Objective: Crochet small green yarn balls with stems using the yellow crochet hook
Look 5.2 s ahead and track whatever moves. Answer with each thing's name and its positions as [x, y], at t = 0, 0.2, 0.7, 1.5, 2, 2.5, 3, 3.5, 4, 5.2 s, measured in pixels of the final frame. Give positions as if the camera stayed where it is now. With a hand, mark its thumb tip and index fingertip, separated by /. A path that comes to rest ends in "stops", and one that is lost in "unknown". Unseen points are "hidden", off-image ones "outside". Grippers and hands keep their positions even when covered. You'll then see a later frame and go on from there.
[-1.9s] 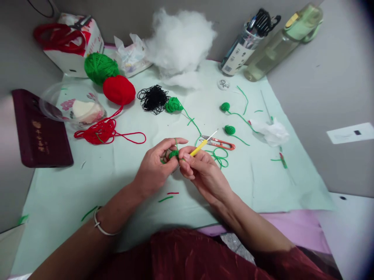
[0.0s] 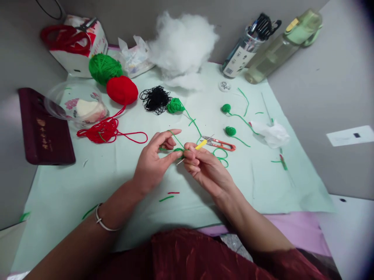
yellow crochet hook: [201, 145] [202, 144] [212, 145] [224, 150] [246, 161] [267, 161] [243, 165] [227, 165] [233, 166] [250, 153]
small green crocheted ball: [179, 152] [184, 155] [184, 154] [202, 158] [228, 188] [234, 176] [205, 162] [193, 162] [190, 159] [188, 166]
long green yarn strand: [221, 157] [217, 152] [218, 150] [182, 140] [170, 146] [185, 152] [166, 140] [161, 139] stops
left hand: [183, 151]/[182, 134] [185, 154]/[191, 139] [184, 156]/[191, 139] [181, 141]/[172, 116] [139, 108]/[136, 114] [118, 55]/[164, 106] [201, 167]/[190, 132] [195, 164]/[190, 139] [194, 165]/[177, 128] [188, 168]/[191, 163]
right hand: [186, 149]/[190, 149] [188, 147]/[194, 148] [194, 142]/[194, 144] [204, 150]/[201, 149] [231, 170]/[226, 173] [243, 162]/[238, 162] [213, 154]/[212, 153] [199, 152]/[197, 151] [202, 154]/[200, 153] [218, 159]/[206, 164]

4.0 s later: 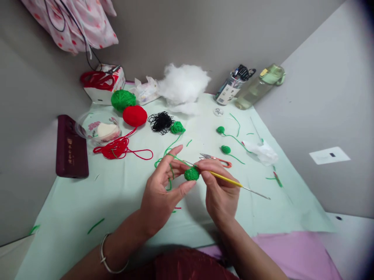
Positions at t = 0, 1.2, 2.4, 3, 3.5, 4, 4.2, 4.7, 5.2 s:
yellow crochet hook: [225, 179] [236, 168] [211, 220] [211, 222] [230, 216] [228, 217] [234, 192] [220, 165] [221, 182]
left hand: [195, 179]/[181, 147] [189, 181]/[192, 177] [189, 177]/[191, 159] [194, 180]/[188, 151] [197, 181]/[191, 155] [196, 178]/[195, 159] [193, 183]/[192, 157] [191, 187]/[192, 159] [193, 177]/[194, 161]
right hand: [201, 169]/[199, 168] [213, 173]/[205, 177] [193, 185]/[184, 187] [196, 185]/[185, 183] [202, 187]/[193, 182] [201, 187]/[191, 184] [208, 182]/[198, 178] [207, 169]/[201, 175] [198, 177]/[191, 177]

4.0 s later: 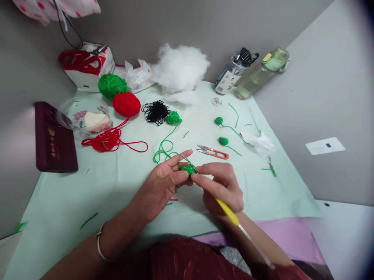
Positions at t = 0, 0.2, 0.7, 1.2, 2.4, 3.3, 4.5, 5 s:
yellow crochet hook: [227, 211] [234, 184] [219, 157] [220, 174] [214, 169] [217, 167] [220, 152] [221, 160]
small green crocheted ball: [189, 171] [186, 172] [185, 172] [183, 170] [185, 171] [184, 177] [184, 178] [183, 172]
left hand: [193, 171]/[193, 151] [190, 176]/[189, 149] [188, 180]/[190, 150] [190, 170]/[191, 153] [191, 171]/[186, 143] [189, 183]/[183, 139] [186, 171]/[188, 147] [193, 178]/[184, 145]
right hand: [198, 180]/[188, 177] [206, 175]/[195, 171] [205, 161]/[199, 167] [195, 170]/[188, 170] [193, 168]/[185, 168] [195, 172]/[189, 171] [208, 156]/[204, 164] [201, 163]/[194, 164]

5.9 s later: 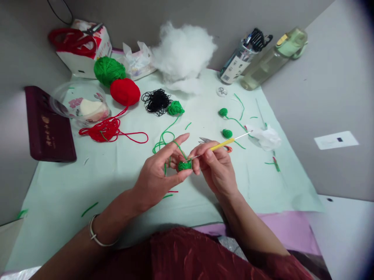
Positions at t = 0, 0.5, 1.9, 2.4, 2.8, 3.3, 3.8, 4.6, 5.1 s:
yellow crochet hook: [222, 144] [228, 150] [228, 156] [235, 145] [227, 161] [226, 153] [226, 175] [215, 216] [239, 152]
small green crocheted ball: [185, 166] [184, 167] [189, 165] [188, 171] [187, 168] [183, 167] [181, 166] [193, 170] [186, 164]
left hand: [191, 170]/[192, 140] [189, 171]/[191, 138] [193, 168]/[188, 140] [190, 167]/[195, 146] [196, 176]/[190, 141] [195, 175]/[186, 136] [193, 169]/[187, 138] [197, 171]/[194, 143] [191, 167]/[190, 141]
right hand: [207, 149]/[199, 156] [207, 156]/[198, 161] [207, 157]/[200, 158] [220, 148]/[213, 158] [200, 161]/[192, 161] [205, 159]/[200, 160] [199, 170]/[189, 172] [194, 177]/[183, 176] [217, 155]/[210, 158]

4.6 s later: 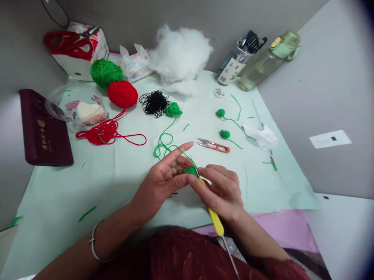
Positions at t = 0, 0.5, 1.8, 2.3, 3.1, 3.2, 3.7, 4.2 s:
yellow crochet hook: [214, 217] [236, 154] [227, 160] [220, 159] [226, 190] [227, 174] [226, 166] [233, 147]
small green crocheted ball: [191, 172] [184, 166] [189, 172] [186, 172] [191, 169] [191, 170] [192, 169] [188, 171]
left hand: [196, 173]/[192, 144] [189, 169]/[188, 143] [192, 170]/[193, 146] [194, 177]/[186, 136] [195, 169]/[182, 138] [193, 169]/[182, 138] [193, 168]/[183, 141] [190, 170]/[190, 145]
right hand: [193, 178]/[182, 178] [215, 156]/[208, 159] [204, 165]/[196, 163] [194, 165]/[190, 164] [198, 168]/[189, 166] [199, 163]/[190, 162] [198, 162]/[190, 161] [217, 150]/[209, 157]

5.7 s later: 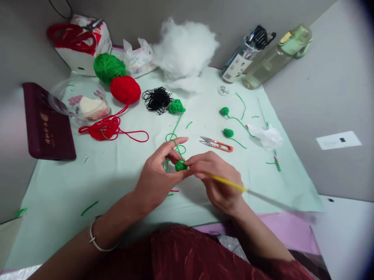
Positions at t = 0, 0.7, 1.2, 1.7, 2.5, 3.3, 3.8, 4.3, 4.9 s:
yellow crochet hook: [227, 183] [239, 195] [249, 206] [245, 155] [231, 177] [240, 145] [226, 164] [230, 164] [231, 160]
small green crocheted ball: [181, 166] [196, 170] [193, 170] [188, 168] [190, 166] [187, 167] [188, 167] [189, 162] [184, 164]
left hand: [196, 168]/[188, 142] [198, 165]/[197, 142] [197, 167]/[195, 141] [191, 163]/[195, 143] [197, 168]/[191, 141] [195, 166]/[196, 144] [197, 176]/[186, 128] [188, 158]/[192, 135] [197, 174]/[186, 128]

